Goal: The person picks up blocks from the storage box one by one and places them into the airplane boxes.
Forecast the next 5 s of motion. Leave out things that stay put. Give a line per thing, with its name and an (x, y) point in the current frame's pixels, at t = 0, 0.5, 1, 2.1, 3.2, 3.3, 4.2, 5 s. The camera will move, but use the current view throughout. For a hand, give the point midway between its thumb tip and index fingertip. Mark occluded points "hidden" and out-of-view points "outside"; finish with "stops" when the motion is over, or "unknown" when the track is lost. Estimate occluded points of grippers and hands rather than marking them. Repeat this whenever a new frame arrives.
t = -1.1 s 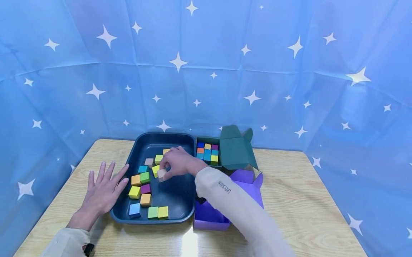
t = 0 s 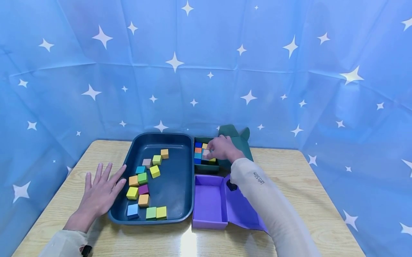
yellow block: (155, 171) (155, 171) (155, 171) (155, 171) (155, 171) (155, 172) (155, 171) (163, 166)
right hand: (211, 155) (211, 160) (210, 160) (207, 158) (159, 171) (158, 170) (159, 171) (168, 165)

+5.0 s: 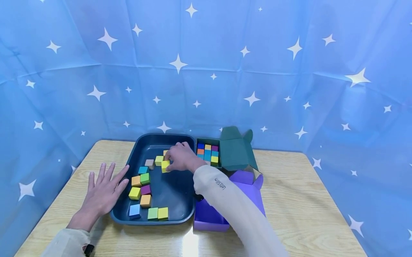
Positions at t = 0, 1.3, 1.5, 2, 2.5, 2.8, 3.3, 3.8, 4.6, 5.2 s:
yellow block: (165, 166) (216, 159) (215, 160) (215, 161) (214, 162) (214, 162) (214, 164) hidden hidden hidden
green cardboard box: (220, 153) (220, 153) (220, 153) (220, 153) (220, 153) (220, 153) (220, 153) (220, 154) (222, 154) (230, 156)
right hand: (170, 166) (220, 158) (219, 161) (221, 164) (224, 161) (224, 162) (215, 160) (209, 170) (214, 167) (226, 168)

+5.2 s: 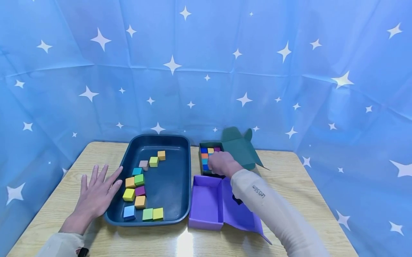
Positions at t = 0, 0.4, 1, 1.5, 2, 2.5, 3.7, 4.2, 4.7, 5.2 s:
green cardboard box: (224, 156) (230, 156) (242, 156) (252, 156) (260, 156) (263, 156) (264, 156) (268, 156) (273, 156) (273, 156)
right hand: (220, 167) (226, 171) (237, 170) (251, 170) (257, 173) (256, 171) (250, 167) (253, 167) (258, 166) unknown

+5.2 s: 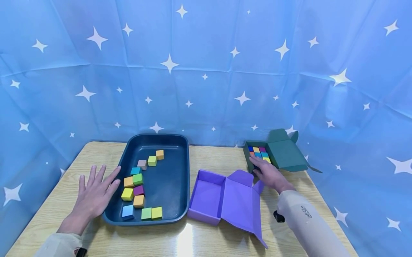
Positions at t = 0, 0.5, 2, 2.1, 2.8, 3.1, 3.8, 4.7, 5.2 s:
orange block: (160, 154) (160, 154) (160, 154) (160, 154) (160, 154) (160, 154) (160, 154) (161, 154) (167, 147)

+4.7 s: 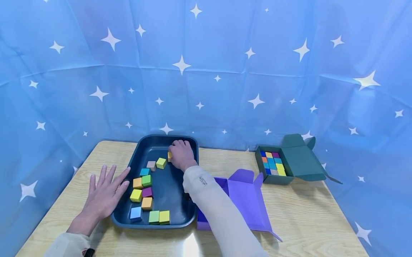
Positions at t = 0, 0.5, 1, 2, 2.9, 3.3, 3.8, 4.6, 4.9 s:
orange block: (170, 156) (177, 149) (192, 156) (205, 184) (204, 188) (205, 187) (205, 191) stops
right hand: (174, 154) (181, 149) (196, 156) (208, 186) (209, 189) (210, 187) (212, 184) (199, 169) (169, 181)

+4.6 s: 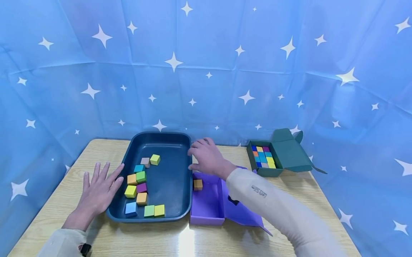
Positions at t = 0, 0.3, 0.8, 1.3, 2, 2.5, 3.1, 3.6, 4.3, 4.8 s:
yellow-green block: (155, 159) (155, 159) (155, 159) (154, 159) (152, 159) (161, 149) (183, 153) (202, 169) (206, 182) (207, 183)
right hand: (193, 163) (164, 176) (163, 159) (161, 160) (158, 157) (166, 148) (188, 153) (205, 170) (210, 183) (211, 185)

